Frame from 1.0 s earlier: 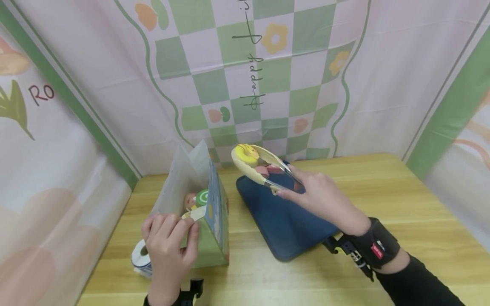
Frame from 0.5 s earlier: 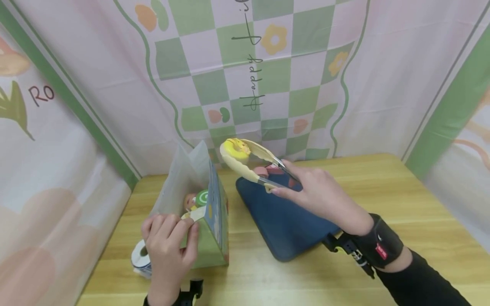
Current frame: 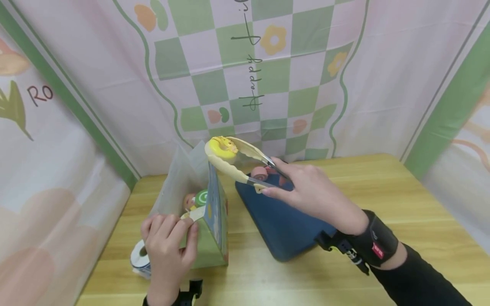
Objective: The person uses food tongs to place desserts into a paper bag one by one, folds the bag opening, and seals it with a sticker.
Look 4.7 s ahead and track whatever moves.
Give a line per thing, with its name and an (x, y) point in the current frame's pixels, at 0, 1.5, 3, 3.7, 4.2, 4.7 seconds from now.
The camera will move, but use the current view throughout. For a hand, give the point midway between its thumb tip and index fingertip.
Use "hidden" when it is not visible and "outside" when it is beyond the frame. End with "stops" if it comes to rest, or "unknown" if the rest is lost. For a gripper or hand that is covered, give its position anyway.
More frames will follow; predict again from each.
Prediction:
metal tongs with cream tips: (256, 170) (225, 183) (275, 177) (275, 180) stops
yellow iced donut: (222, 148) (186, 172) (183, 203) stops
right hand: (277, 174) (250, 186) (288, 184) (288, 188) (288, 186) (287, 183)

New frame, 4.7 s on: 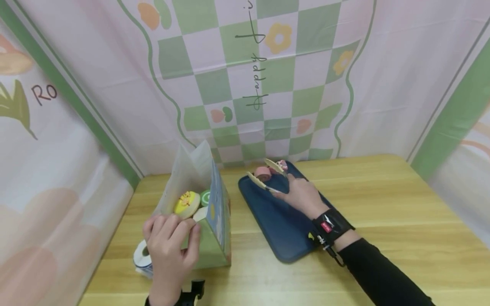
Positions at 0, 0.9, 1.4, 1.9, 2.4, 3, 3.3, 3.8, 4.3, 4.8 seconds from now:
metal tongs with cream tips: (276, 182) (276, 182) (278, 181) (279, 176) (273, 168) (256, 164) (248, 168) (232, 179) (225, 185) (234, 182)
pink swiss roll cake: (263, 173) (263, 173) (263, 171) (261, 165) (250, 154) (227, 150) (215, 153) (195, 167) (188, 176) (196, 208)
right hand: (291, 183) (291, 184) (292, 183) (293, 179) (288, 176) (277, 169) (269, 172) (253, 183) (247, 190) (257, 185)

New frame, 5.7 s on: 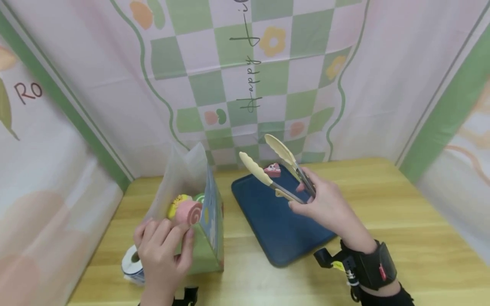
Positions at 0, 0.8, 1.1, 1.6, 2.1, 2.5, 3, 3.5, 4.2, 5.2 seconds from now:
metal tongs with cream tips: (283, 174) (284, 178) (283, 179) (284, 183) (285, 185) (284, 185) (285, 184) (284, 178) (284, 174) (274, 164)
pink cake slice with red and white topping: (273, 170) (273, 170) (273, 170) (273, 170) (273, 170) (273, 170) (275, 168) (274, 163) (273, 156) (252, 143)
right hand: (302, 185) (306, 184) (303, 187) (300, 189) (298, 194) (299, 192) (300, 192) (301, 189) (302, 184) (298, 172)

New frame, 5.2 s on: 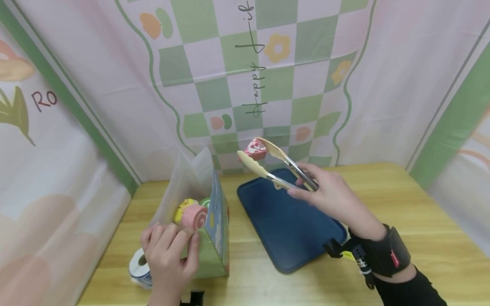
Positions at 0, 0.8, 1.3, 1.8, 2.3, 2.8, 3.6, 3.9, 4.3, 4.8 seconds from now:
metal tongs with cream tips: (279, 169) (248, 170) (225, 173) (225, 171) (257, 170) (297, 181) (336, 187) (342, 187) (352, 188) (355, 192)
pink cake slice with red and white topping: (256, 150) (219, 152) (197, 158) (205, 190) stops
right hand: (302, 177) (276, 179) (257, 180) (254, 179) (285, 178) (319, 190) (351, 195) (358, 196) (364, 200) (365, 208)

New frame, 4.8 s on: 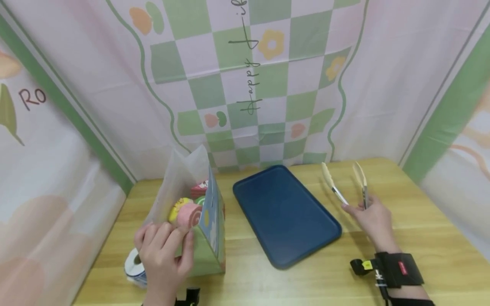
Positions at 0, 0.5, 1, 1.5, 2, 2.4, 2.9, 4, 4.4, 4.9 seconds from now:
metal tongs with cream tips: (350, 189) (350, 194) (350, 197) (350, 198) (349, 198) (370, 212) stops
yellow iced donut: (180, 207) (180, 207) (180, 207) (180, 207) (180, 207) (180, 207) (180, 207) (188, 208) (192, 208) (209, 202)
pink cake slice with red and white topping: (200, 189) (200, 189) (200, 189) (200, 189) (200, 189) (200, 189) (200, 189) (213, 191) hidden hidden
paper bag with landscape print: (190, 218) (191, 219) (190, 218) (191, 219) (192, 219) (191, 221) (188, 220) (198, 222) (205, 221) (221, 219)
dark blue plastic tray: (286, 216) (286, 216) (286, 216) (286, 216) (286, 216) (286, 216) (286, 216) (286, 216) (286, 216) (297, 226)
left hand: (198, 232) (198, 232) (198, 233) (198, 232) (198, 229) (174, 243) (205, 240) (190, 238) (177, 237) (184, 219)
right hand: (359, 204) (359, 209) (363, 208) (358, 213) (355, 182) (260, 156) (215, 142) (238, 157) (249, 173) (275, 187)

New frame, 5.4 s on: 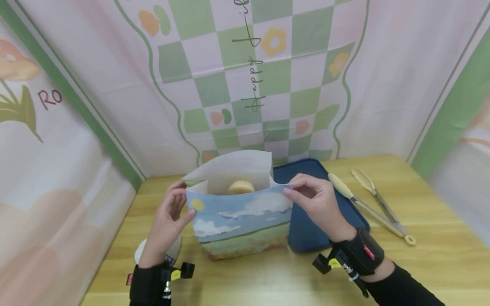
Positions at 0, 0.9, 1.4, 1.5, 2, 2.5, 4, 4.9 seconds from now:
left hand: (203, 203) (210, 197) (204, 205) (205, 204) (203, 204) (220, 201) (217, 194) (207, 205)
right hand: (295, 191) (282, 166) (279, 175) (280, 176) (279, 176) (271, 178) (263, 184) (264, 182)

